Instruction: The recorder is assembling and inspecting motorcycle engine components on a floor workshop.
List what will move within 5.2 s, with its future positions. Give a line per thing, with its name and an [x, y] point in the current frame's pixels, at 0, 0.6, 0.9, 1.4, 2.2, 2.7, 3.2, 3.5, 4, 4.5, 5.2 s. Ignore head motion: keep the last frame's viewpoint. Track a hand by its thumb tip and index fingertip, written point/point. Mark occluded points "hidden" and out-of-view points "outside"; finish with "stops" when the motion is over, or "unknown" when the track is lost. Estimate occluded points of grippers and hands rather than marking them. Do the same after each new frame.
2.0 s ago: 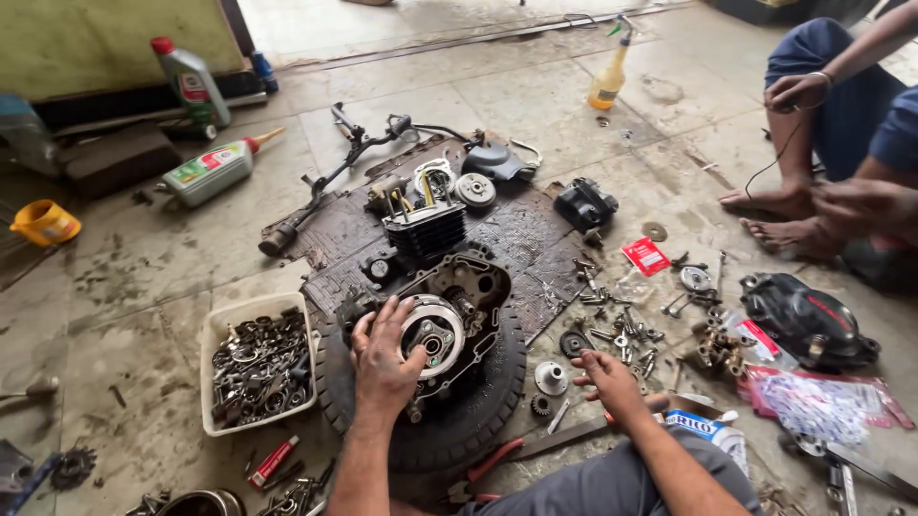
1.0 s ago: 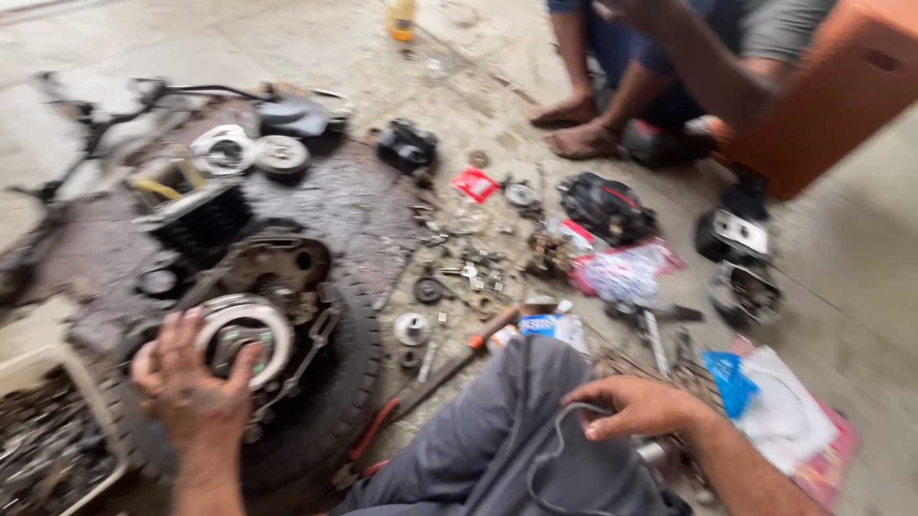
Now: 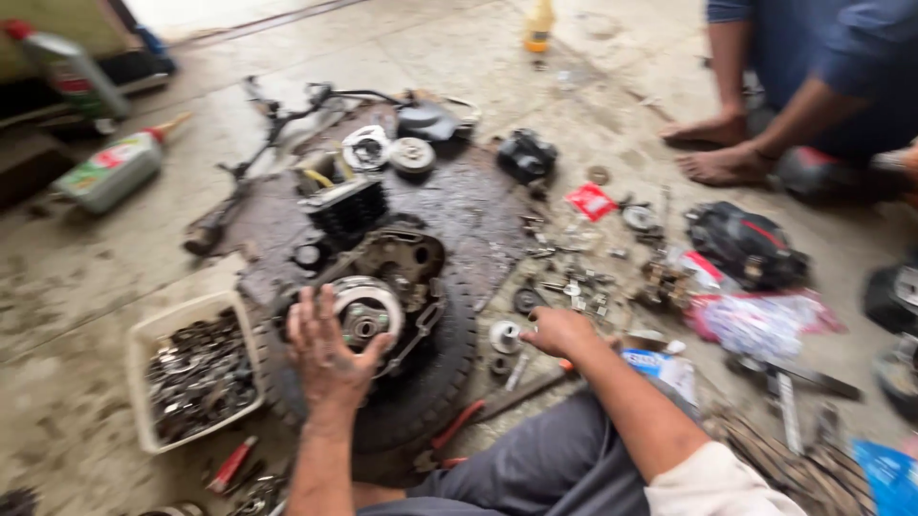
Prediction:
round silver metal rotor: [505, 335] [497, 268] [422, 287] [409, 297] [405, 299] [401, 297] hidden hidden hidden [419, 281] [419, 281]
left hand: [388, 336]/[323, 288] [397, 327]/[328, 286] [399, 329]/[332, 287] [420, 320]/[388, 280] [416, 325]/[389, 279] [405, 322]/[383, 277] [370, 299]/[360, 271] [363, 298]/[356, 273] [368, 286]/[361, 259] [361, 289]/[351, 259] [358, 290]/[355, 262]
right hand: [525, 337]/[537, 322] [497, 285]/[500, 262] [420, 304]/[428, 250] [403, 311]/[409, 266] [418, 291]/[407, 270] [413, 290]/[405, 263] [395, 270]/[406, 271] [396, 266]/[403, 266] [392, 256]/[397, 247] [397, 245]/[415, 175] [404, 230]/[437, 177]

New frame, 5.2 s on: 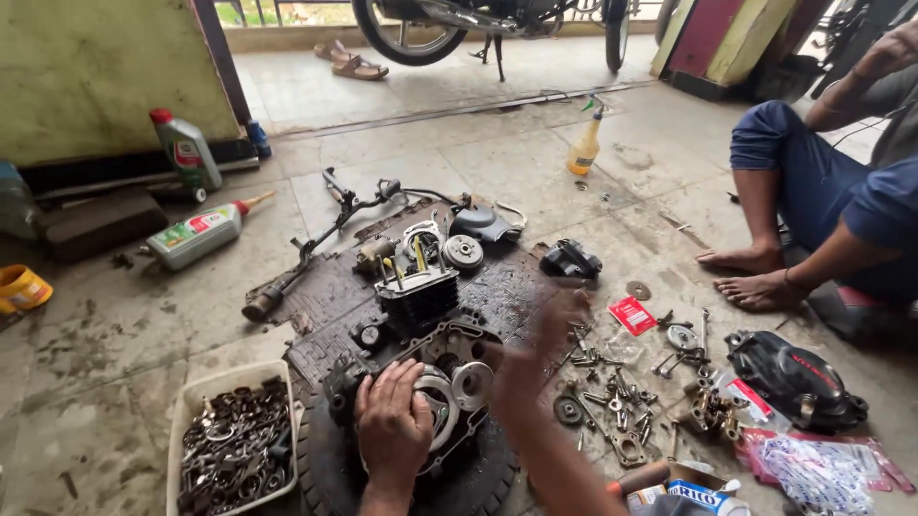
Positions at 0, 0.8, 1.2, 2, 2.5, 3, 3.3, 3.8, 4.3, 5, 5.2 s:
red and silver mallet: hidden hidden hidden outside outside outside [847, 416] [513, 405] [511, 398] [504, 399] [548, 415]
left hand: [415, 393]/[416, 364] [408, 396]/[409, 369] [448, 406]/[437, 376] [471, 426]/[454, 380] [467, 422]/[436, 375] [468, 421]/[429, 370] [467, 419]/[405, 369] [466, 427]/[401, 374] [468, 428]/[402, 375] [466, 425]/[402, 373] [464, 421]/[401, 372]
right hand: [479, 344]/[516, 299] [431, 349]/[451, 305] [720, 435]/[725, 411] outside [806, 249]/[774, 232] outside/[882, 318] outside [542, 459]/[552, 463] [539, 456]/[550, 466] [535, 456]/[549, 461] [564, 459]/[571, 466]

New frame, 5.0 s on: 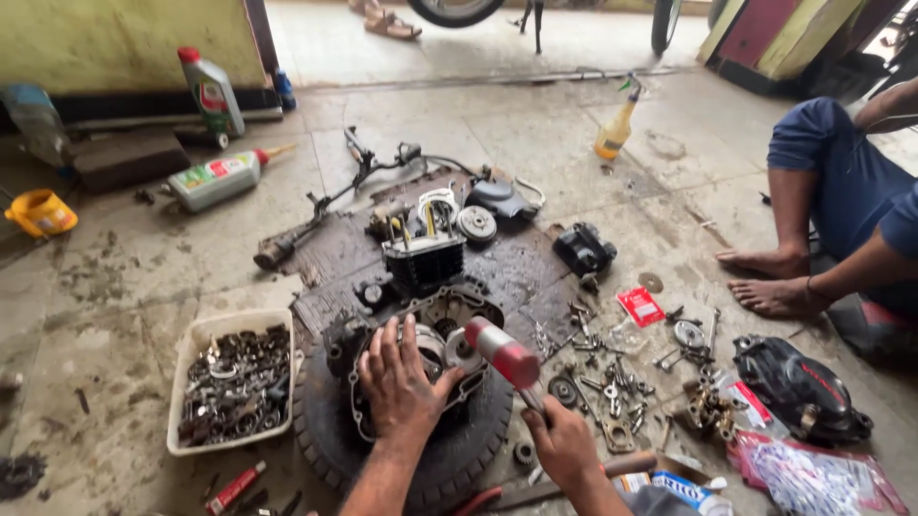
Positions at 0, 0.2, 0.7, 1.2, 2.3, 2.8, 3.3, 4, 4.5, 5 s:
red and silver mallet: [503, 355] [545, 375] [524, 386] [491, 397] [500, 364] [532, 385] [517, 384] [494, 384] [496, 370] [491, 375]
left hand: [464, 375]/[406, 318] [462, 370]/[405, 316] [456, 369]/[405, 317] [427, 350]/[406, 317] [454, 374]/[408, 323] [453, 372]/[406, 322] [453, 369]/[407, 321] [466, 382]/[407, 320] stops
right hand: [528, 413]/[540, 420] [556, 419]/[562, 427] [547, 422]/[555, 427] [526, 435]/[539, 442] [526, 412]/[537, 421] [555, 423]/[561, 431] [546, 424]/[552, 422] [525, 427]/[532, 435] stops

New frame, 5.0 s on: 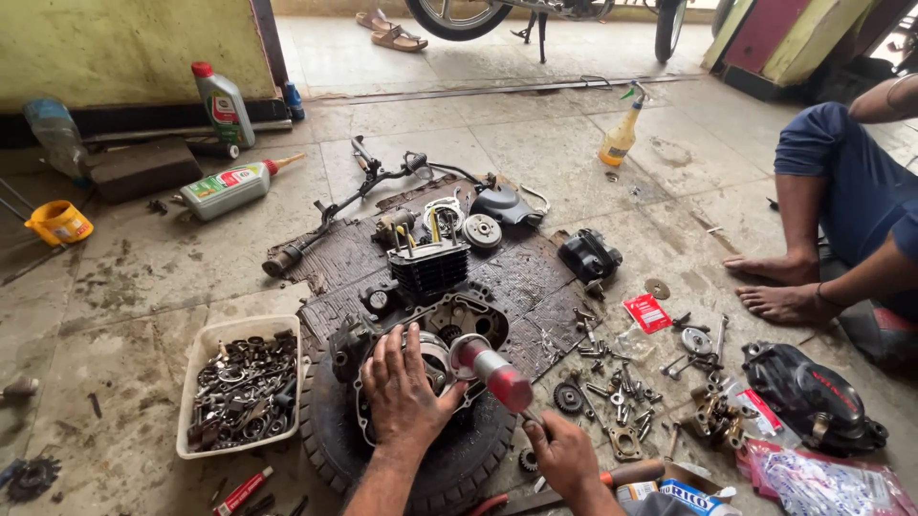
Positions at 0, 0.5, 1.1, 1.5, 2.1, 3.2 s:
red and silver mallet: [498, 377] [498, 374] [524, 388] [502, 374] [505, 387] [548, 401]
right hand: [529, 424]/[541, 435] [531, 422]/[541, 431] [543, 430]/[547, 428] [531, 422]/[537, 425] [533, 429]/[541, 438] [555, 436]/[565, 417]

